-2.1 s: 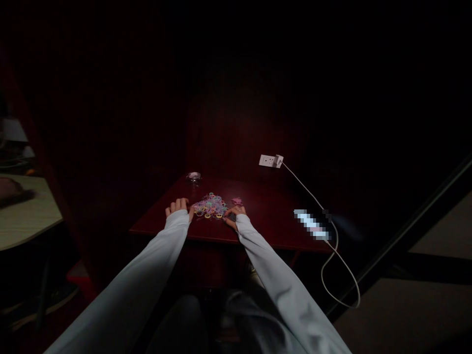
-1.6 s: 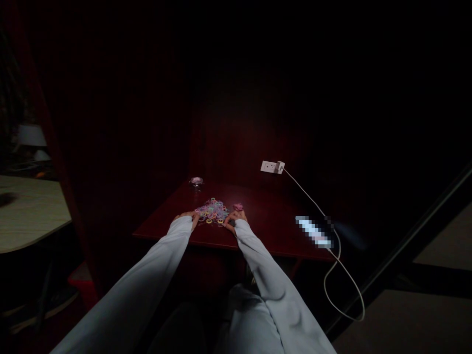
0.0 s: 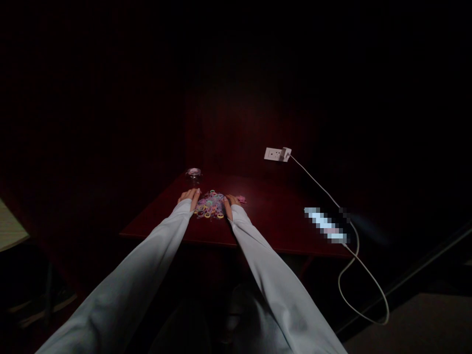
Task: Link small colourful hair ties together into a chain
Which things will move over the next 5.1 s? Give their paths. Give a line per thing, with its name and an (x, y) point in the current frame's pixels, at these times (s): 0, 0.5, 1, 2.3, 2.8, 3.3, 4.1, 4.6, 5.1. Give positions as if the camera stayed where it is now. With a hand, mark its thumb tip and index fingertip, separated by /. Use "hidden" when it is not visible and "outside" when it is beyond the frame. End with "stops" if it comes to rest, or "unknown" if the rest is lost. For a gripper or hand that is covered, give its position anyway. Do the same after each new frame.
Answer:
left hand: (196, 191)/(201, 194) (199, 194)/(202, 197) (203, 202)/(206, 201) (208, 199)/(207, 202) (212, 200)/(212, 203) stops
right hand: (224, 198)/(223, 195) (215, 206)/(212, 198) (214, 207)/(211, 203) (212, 208)/(212, 205) (216, 207)/(217, 200) (218, 207)/(218, 207) stops

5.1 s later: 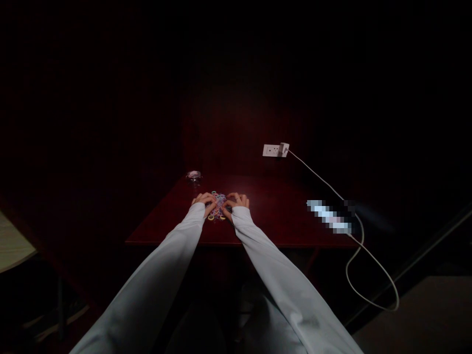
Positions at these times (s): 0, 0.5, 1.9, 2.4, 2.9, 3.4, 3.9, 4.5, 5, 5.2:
left hand: (215, 202)/(216, 206) (216, 203)/(216, 205) (214, 201)/(215, 203) (211, 197)/(213, 200) (208, 193)/(209, 198) (210, 196)/(212, 200) (211, 197)/(214, 200) (214, 199)/(215, 200) stops
right hand: (221, 207)/(221, 208) (222, 206)/(223, 207) (230, 199)/(228, 197) (234, 203)/(233, 195) (231, 200)/(227, 193) (223, 201)/(219, 198) (225, 201)/(220, 198) (222, 200)/(220, 203) stops

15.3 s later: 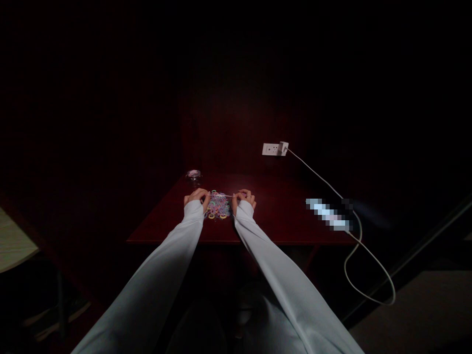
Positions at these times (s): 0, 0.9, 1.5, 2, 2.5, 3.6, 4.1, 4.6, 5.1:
pink hair tie: (223, 195) (223, 197) (222, 197) (223, 196) (221, 199) (222, 200) (250, 196) (245, 195) hidden
left hand: (208, 192)/(210, 198) (207, 193)/(209, 199) (207, 193)/(209, 199) (208, 194)/(211, 199) (215, 200)/(216, 205) (216, 199)/(216, 206) (211, 197)/(213, 199) (202, 193)/(205, 194) (204, 199)/(209, 196)
right hand: (234, 196)/(231, 199) (235, 196)/(232, 199) (236, 197)/(233, 200) (233, 196)/(230, 199) (224, 200)/(221, 205) (226, 200)/(224, 204) (251, 192)/(250, 198) (246, 192)/(246, 194) (231, 199)/(226, 198)

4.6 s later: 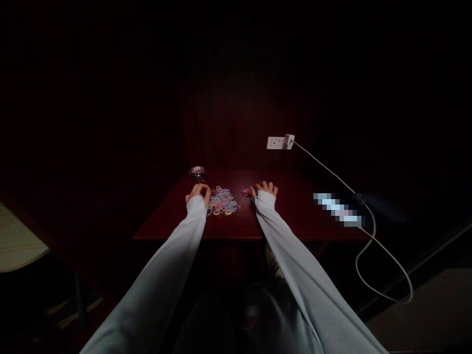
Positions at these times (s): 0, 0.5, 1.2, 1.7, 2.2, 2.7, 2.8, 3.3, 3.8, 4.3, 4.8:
left hand: (207, 188)/(209, 190) (209, 195)/(214, 191) (222, 201)/(225, 200) (214, 194)/(217, 195) (210, 192)/(211, 192) (194, 194)/(200, 198) (197, 196)/(202, 199) (208, 198)/(209, 200) (206, 192)/(207, 198) (194, 185)/(201, 193) (206, 192)/(207, 199)
right hand: (251, 187)/(252, 189) (236, 194)/(231, 193) (239, 196)/(234, 196) (236, 198)/(233, 197) (237, 197)/(233, 197) (237, 197)/(234, 198) (237, 197)/(234, 198) (237, 197)/(234, 197) (238, 197)/(234, 198) (223, 213)/(224, 196) (224, 204)/(224, 197)

